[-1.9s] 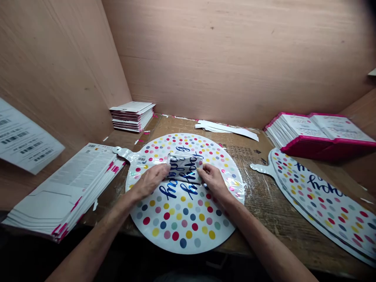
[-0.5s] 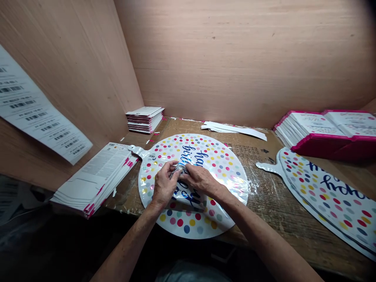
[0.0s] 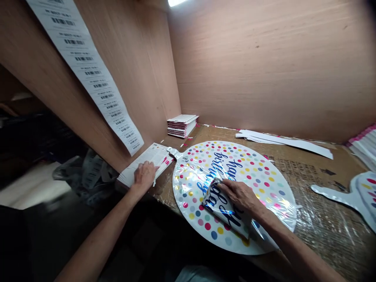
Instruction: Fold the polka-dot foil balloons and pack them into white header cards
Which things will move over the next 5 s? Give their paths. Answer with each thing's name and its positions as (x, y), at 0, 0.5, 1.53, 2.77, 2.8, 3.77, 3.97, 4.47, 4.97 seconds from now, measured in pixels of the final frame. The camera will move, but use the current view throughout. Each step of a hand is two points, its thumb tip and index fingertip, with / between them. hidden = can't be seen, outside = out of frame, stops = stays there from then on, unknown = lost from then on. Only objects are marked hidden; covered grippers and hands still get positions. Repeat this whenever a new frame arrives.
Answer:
polka-dot foil balloon: (226, 208) (239, 214) (230, 214) (223, 209) (222, 208) hidden hidden hidden hidden
white header card: (144, 163) (163, 158) (207, 171) (219, 168) (219, 168) (225, 173) (246, 190) (261, 215) (261, 219)
left hand: (159, 167)/(156, 168) (180, 168)/(180, 167) (205, 191)/(206, 194) unknown
right hand: (222, 186)/(225, 194) (238, 197)/(233, 196) (226, 190)/(226, 177) (233, 221)/(221, 206) (232, 220)/(220, 205) unknown

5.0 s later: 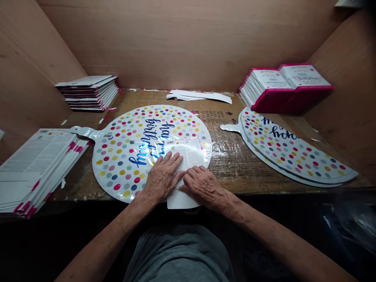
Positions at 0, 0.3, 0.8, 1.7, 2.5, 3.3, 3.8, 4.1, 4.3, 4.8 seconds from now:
white header card: (184, 168) (189, 171) (183, 165) (153, 142) (80, 85) (82, 81) stops
polka-dot foil balloon: (152, 150) (152, 150) (152, 150) (152, 150) (152, 150) (161, 155) (162, 157) (162, 157) (154, 162) (171, 158)
left hand: (183, 171)/(184, 158) (186, 171)/(186, 158) (175, 192)/(173, 194) (143, 153)/(149, 157) (58, 88)/(64, 97) (91, 164)/(95, 173) (92, 147)/(95, 149) (96, 154)/(97, 150) (89, 152)/(91, 148) (145, 200)/(149, 195)
right hand: (181, 187)/(188, 184) (205, 211)/(206, 201) (197, 188)/(195, 187) (149, 162)/(154, 161) unknown

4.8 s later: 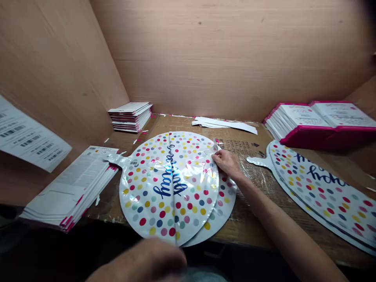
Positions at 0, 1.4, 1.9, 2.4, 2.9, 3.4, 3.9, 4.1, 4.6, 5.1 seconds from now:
polka-dot foil balloon: (194, 184) (195, 183) (196, 175) (190, 150) (195, 180) (191, 154) (189, 151) (186, 153) (183, 152) (189, 159)
left hand: (176, 238)/(177, 230) (177, 180)/(162, 195) (177, 174)/(185, 177) (173, 160)/(170, 159) (183, 214)/(202, 182) (167, 168)/(170, 170) (174, 157)/(167, 144) (174, 159)/(165, 150) (174, 157)/(165, 149) (174, 154)/(164, 148)
right hand: (212, 157)/(214, 157) (234, 189)/(225, 174) (218, 168)/(215, 172) (215, 151)/(216, 152) (225, 174)/(221, 156) (214, 146)/(215, 154) (210, 143)/(213, 148) (205, 151)/(204, 142) (202, 160)/(193, 153) (218, 157)/(216, 158)

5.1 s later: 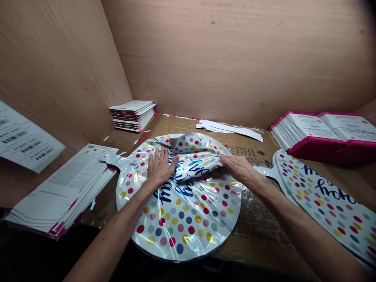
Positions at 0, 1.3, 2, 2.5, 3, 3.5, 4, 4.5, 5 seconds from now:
polka-dot foil balloon: (191, 163) (181, 193) (170, 162) (168, 168) (176, 168) (177, 164) (176, 170) (186, 210) (193, 213)
white header card: (63, 185) (63, 185) (63, 185) (63, 185) (63, 185) (63, 185) (63, 185) (63, 185) (71, 181)
left hand: (176, 157)/(166, 150) (168, 191)/(173, 182) (155, 177)/(152, 166) (151, 180)/(147, 167) (157, 172)/(164, 164) (161, 166)/(162, 163) (162, 165)/(156, 161) (109, 183)/(105, 177) (75, 185)/(72, 192)
right hand: (222, 163)/(219, 163) (196, 205)/(182, 190) (181, 160)/(185, 164) (184, 163)/(189, 170) (165, 179)/(163, 180) (188, 159)/(191, 167) (171, 160)/(174, 157) (178, 190)/(184, 196) (189, 193)/(192, 196)

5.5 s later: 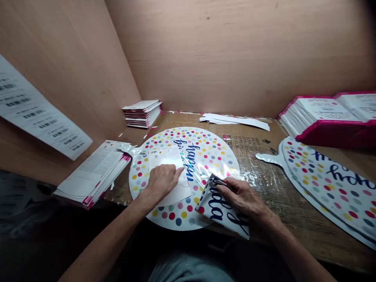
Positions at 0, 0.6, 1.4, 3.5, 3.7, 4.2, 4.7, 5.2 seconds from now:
polka-dot foil balloon: (223, 208) (183, 200) (189, 191) hidden hidden hidden hidden hidden
white header card: (168, 172) (159, 161) (160, 161) (174, 168) (192, 172) (213, 197) (216, 195) (215, 192)
left hand: (182, 170)/(174, 177) (159, 177)/(162, 182) (169, 174)/(170, 177) (160, 174)/(190, 175) (177, 179)/(174, 195) (210, 196)/(213, 184) (213, 197)/(217, 184) (212, 238)/(209, 217)
right hand: (218, 187)/(224, 195) (178, 183)/(183, 185) (187, 167)/(191, 173) (186, 204)/(173, 191) (197, 219)/(189, 203) (220, 214)/(215, 210) (223, 236)/(233, 235) (224, 234)/(220, 222)

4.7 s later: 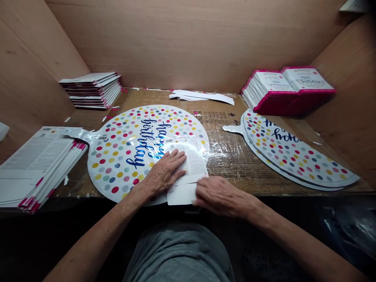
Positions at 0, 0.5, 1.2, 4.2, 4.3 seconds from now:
white header card: (186, 168) (185, 165) (185, 156) (65, 72) (65, 72)
left hand: (184, 171)/(187, 159) (184, 205)/(181, 189) (177, 172)/(171, 169) (99, 161)/(92, 154) (99, 164)/(91, 157)
right hand: (195, 201)/(203, 198) (194, 199)/(191, 190) (199, 187)/(193, 181) (128, 162)/(123, 166) (120, 159)/(119, 163)

